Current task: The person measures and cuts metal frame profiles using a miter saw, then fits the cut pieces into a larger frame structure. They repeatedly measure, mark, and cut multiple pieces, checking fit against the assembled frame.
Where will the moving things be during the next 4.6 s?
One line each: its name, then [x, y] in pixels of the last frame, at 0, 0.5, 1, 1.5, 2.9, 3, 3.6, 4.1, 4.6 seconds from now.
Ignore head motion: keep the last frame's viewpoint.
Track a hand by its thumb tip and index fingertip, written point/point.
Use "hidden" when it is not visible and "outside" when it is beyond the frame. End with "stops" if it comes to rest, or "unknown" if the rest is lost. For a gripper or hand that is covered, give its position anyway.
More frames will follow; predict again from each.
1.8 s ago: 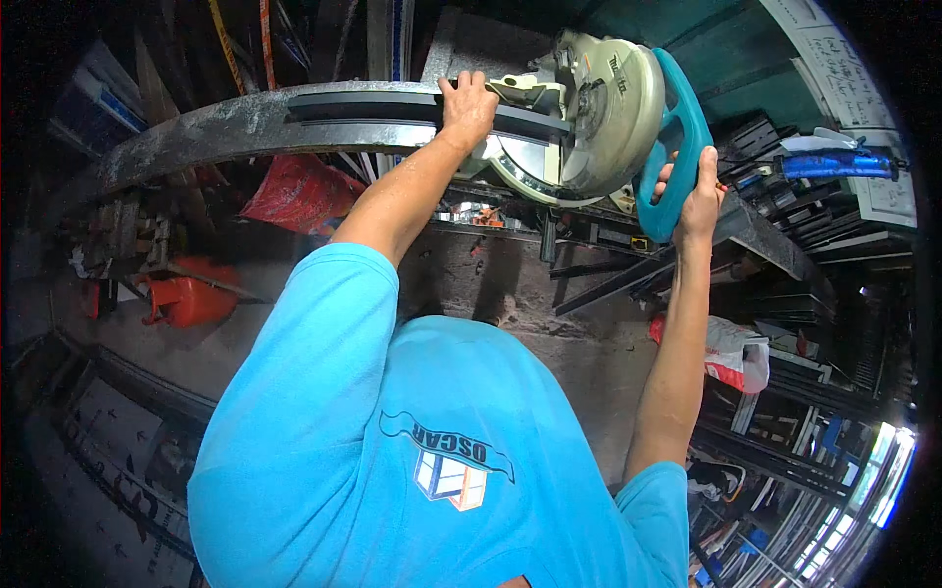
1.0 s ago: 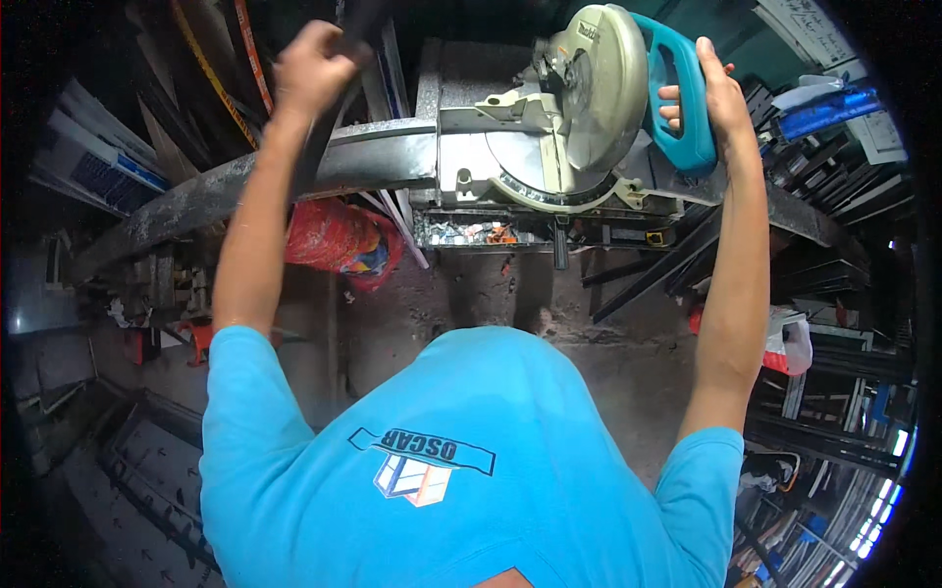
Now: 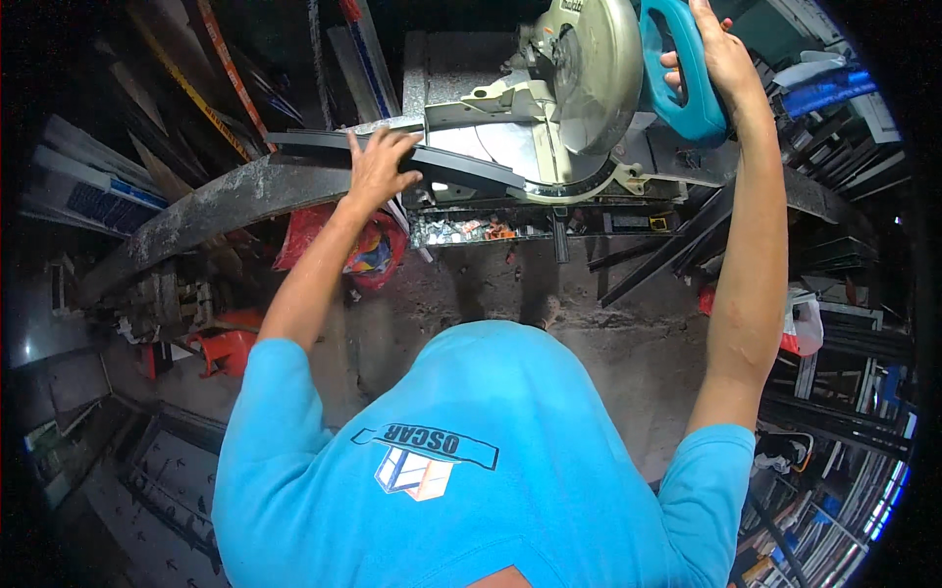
short black metal profile: [397, 153] [397, 151] [404, 144] [411, 141] [418, 139] stops
miter saw with teal handle: [601, 76] [599, 84] [598, 88] [602, 92] [593, 97] stops
left hand: [416, 169]/[417, 142] [420, 158]/[422, 134] [421, 152]/[429, 127] [447, 147]/[451, 122] [456, 140]/[446, 122] stops
right hand: outside/[665, 33] outside/[667, 27] outside/[674, 27] [703, 67]/[672, 91] [706, 84]/[670, 112] [705, 82]/[670, 112] [706, 84]/[671, 120] [704, 79]/[671, 112] [702, 83]/[670, 112]

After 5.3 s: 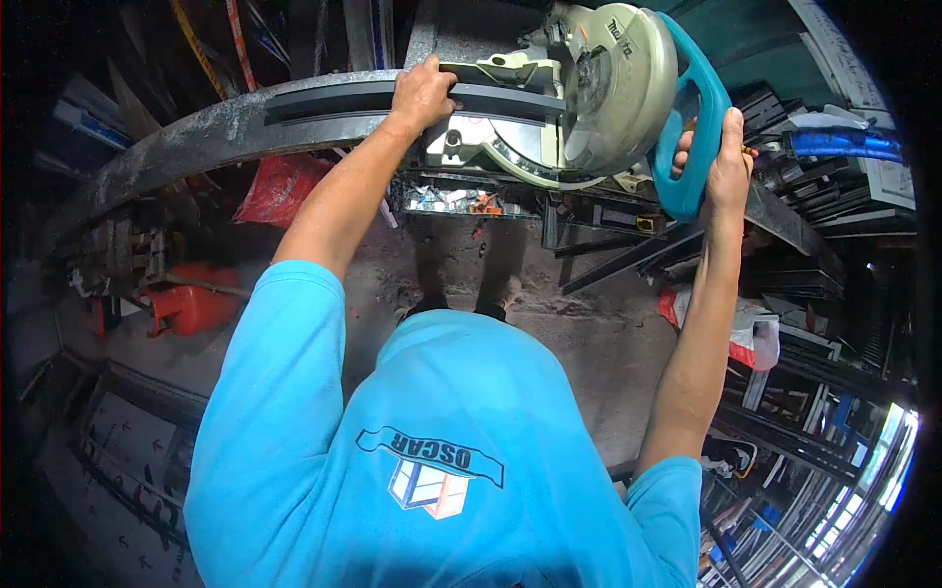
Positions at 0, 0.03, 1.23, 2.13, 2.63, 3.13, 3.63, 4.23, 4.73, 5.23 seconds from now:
short black metal profile: [417, 96] [416, 95] [407, 96] [512, 282] [593, 382] [617, 469] [654, 493] [660, 562] outside outside
miter saw with teal handle: [621, 93] [621, 92] [612, 103] [619, 45] [619, 45] hidden hidden hidden hidden hidden
yellow pencil: [752, 153] [752, 153] hidden [617, 316] [621, 443] hidden hidden outside outside outside
left hand: [456, 105]/[451, 79] [457, 105]/[451, 79] [446, 102]/[443, 82] [505, 291]/[504, 260] [583, 387]/[593, 361] [614, 478]/[624, 471] [648, 493]/[652, 496] [661, 563]/[664, 567] outside outside
right hand: [735, 112]/[692, 130] [735, 112]/[692, 131] [715, 132]/[673, 150] [599, 293]/[598, 306] [625, 431]/[622, 429] [601, 512]/[600, 507] [631, 535]/[629, 526] outside outside outside

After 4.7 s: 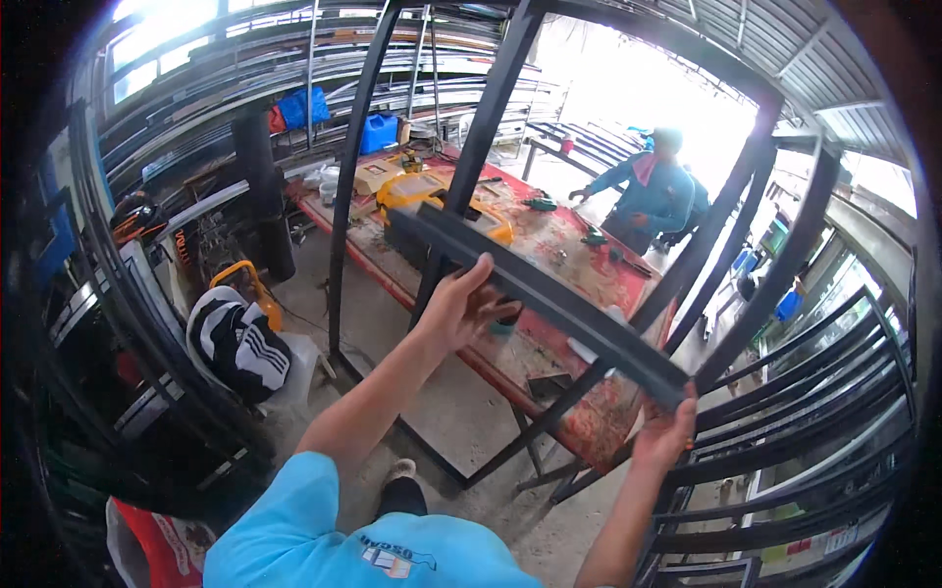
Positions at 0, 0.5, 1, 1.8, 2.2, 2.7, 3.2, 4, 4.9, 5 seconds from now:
short black metal profile: [542, 297] [620, 126] [621, 127] [612, 140] [611, 137] [609, 138] [614, 137] [615, 138] [609, 145] [607, 143]
yellow pencil: [704, 435] [762, 236] [756, 210] [729, 230] [734, 231] [733, 231] hidden hidden hidden hidden
left hand: [482, 257]/[503, 269] [566, 84]/[590, 97] [572, 87]/[591, 97] [562, 97]/[575, 111] [564, 97]/[573, 109] [564, 104]/[573, 114] [565, 104]/[578, 113] [561, 100]/[573, 110] [567, 115]/[576, 124] [567, 120]/[575, 129]
right hand: [691, 405]/[688, 379] [726, 220]/[746, 211] [736, 207]/[746, 195] [706, 236]/[715, 216] [708, 230]/[719, 213] [709, 232]/[718, 215] [731, 212]/[723, 212] [728, 211]/[733, 207] [738, 225]/[733, 220] [735, 221]/[730, 217]

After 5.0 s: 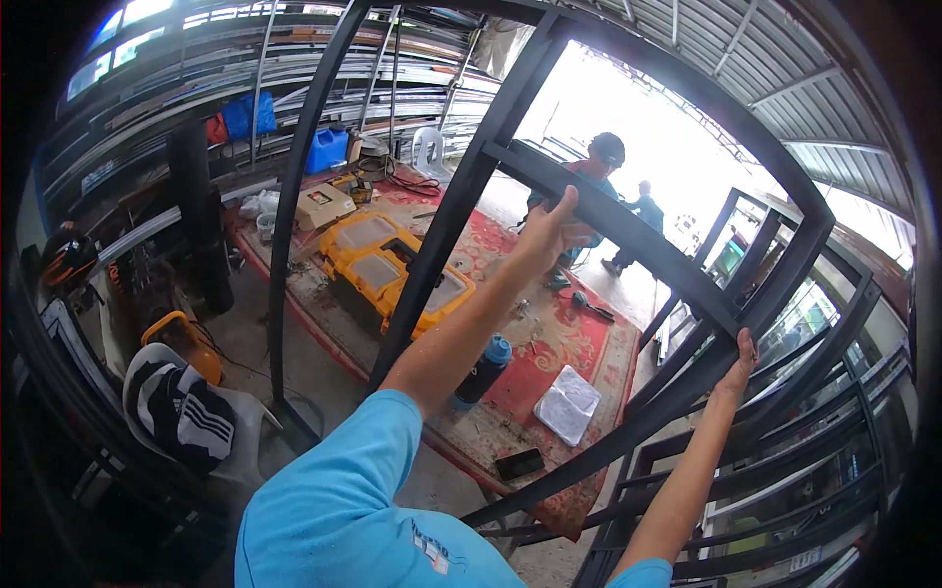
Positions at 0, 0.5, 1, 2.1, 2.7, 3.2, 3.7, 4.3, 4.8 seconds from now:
left hand: [582, 197]/[584, 203] [491, 146]/[500, 139] [493, 153]/[516, 145] [451, 126]/[467, 137] [446, 124]/[461, 137] [479, 145]/[494, 146] [498, 157]/[517, 150] [508, 160]/[527, 154] [504, 158]/[527, 153]
right hand: [746, 332]/[738, 320] [751, 336]/[742, 325] [754, 350]/[745, 337] [730, 331]/[730, 318] [733, 331]/[729, 314] [743, 348]/[733, 337] [757, 356]/[747, 346] [772, 363]/[761, 348] [767, 359]/[758, 349]

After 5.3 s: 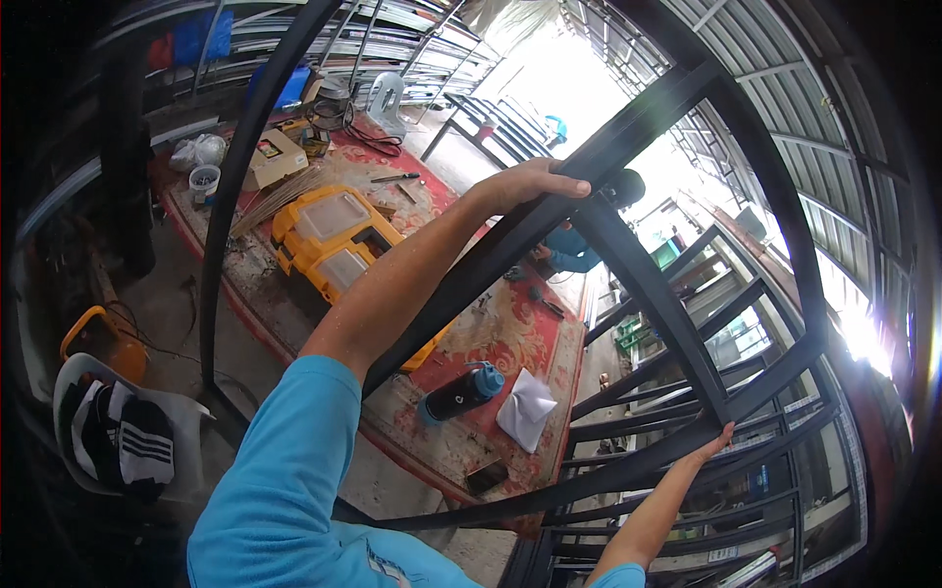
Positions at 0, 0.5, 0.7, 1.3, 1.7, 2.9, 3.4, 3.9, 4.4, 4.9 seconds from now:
short black metal profile: [658, 301] [659, 304] [653, 300] [647, 299] [644, 301] [627, 313] [641, 312] [650, 320] [644, 314] [644, 314]
left hand: [588, 185]/[582, 195] [579, 191]/[580, 190] [575, 204]/[578, 177] [565, 201]/[571, 180] [563, 201]/[569, 180] [545, 215]/[553, 182] [518, 174]/[521, 170] [509, 161]/[513, 174] [509, 159]/[510, 172] [544, 190]/[557, 186]
right hand: [733, 422]/[725, 404] [731, 423]/[720, 406] [730, 423]/[721, 407] [725, 421]/[718, 409] [723, 423]/[716, 407] [703, 442]/[696, 426] [705, 423]/[699, 413] [715, 419]/[714, 394] [707, 414]/[706, 409] [711, 417]/[707, 410]

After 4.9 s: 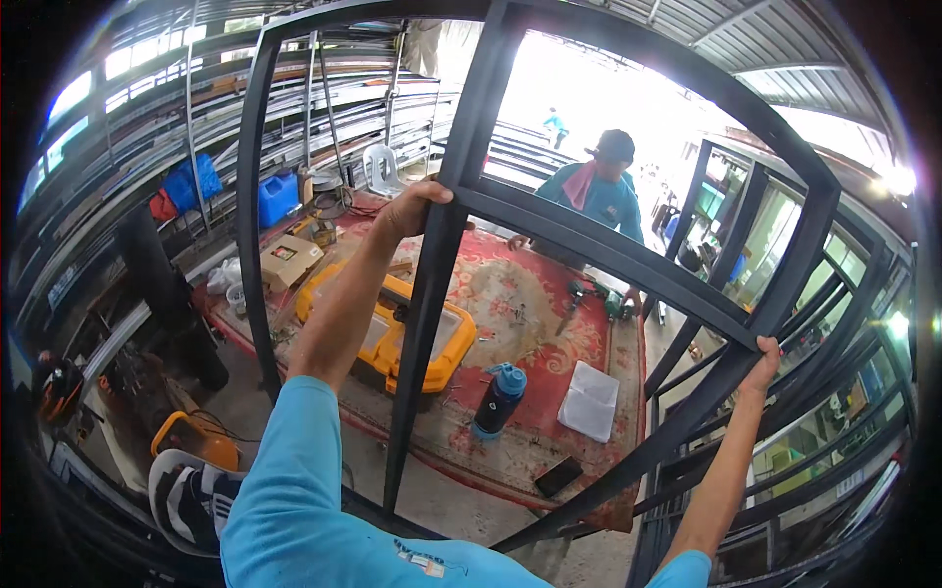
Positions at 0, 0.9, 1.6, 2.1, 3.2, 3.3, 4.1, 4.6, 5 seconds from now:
short black metal profile: [615, 256] [625, 248] [626, 244] [625, 244] [574, 283] [566, 304] outside [599, 559] [600, 529]
yellow pencil: hidden hidden hidden hidden [686, 342] [670, 375] outside outside outside
left hand: [447, 194]/[474, 183] [466, 197]/[495, 191] [468, 198]/[499, 186] [469, 196]/[494, 191] [462, 181]/[483, 186] [414, 176]/[449, 192] [454, 508]/[452, 514] [609, 585]/outside [606, 541]/[599, 532]
right hand: [762, 337]/[757, 331] [779, 338]/[771, 317] [784, 339]/[774, 311] [782, 337]/[775, 311] [656, 345]/[671, 323] [634, 375]/[655, 357] outside outside outside

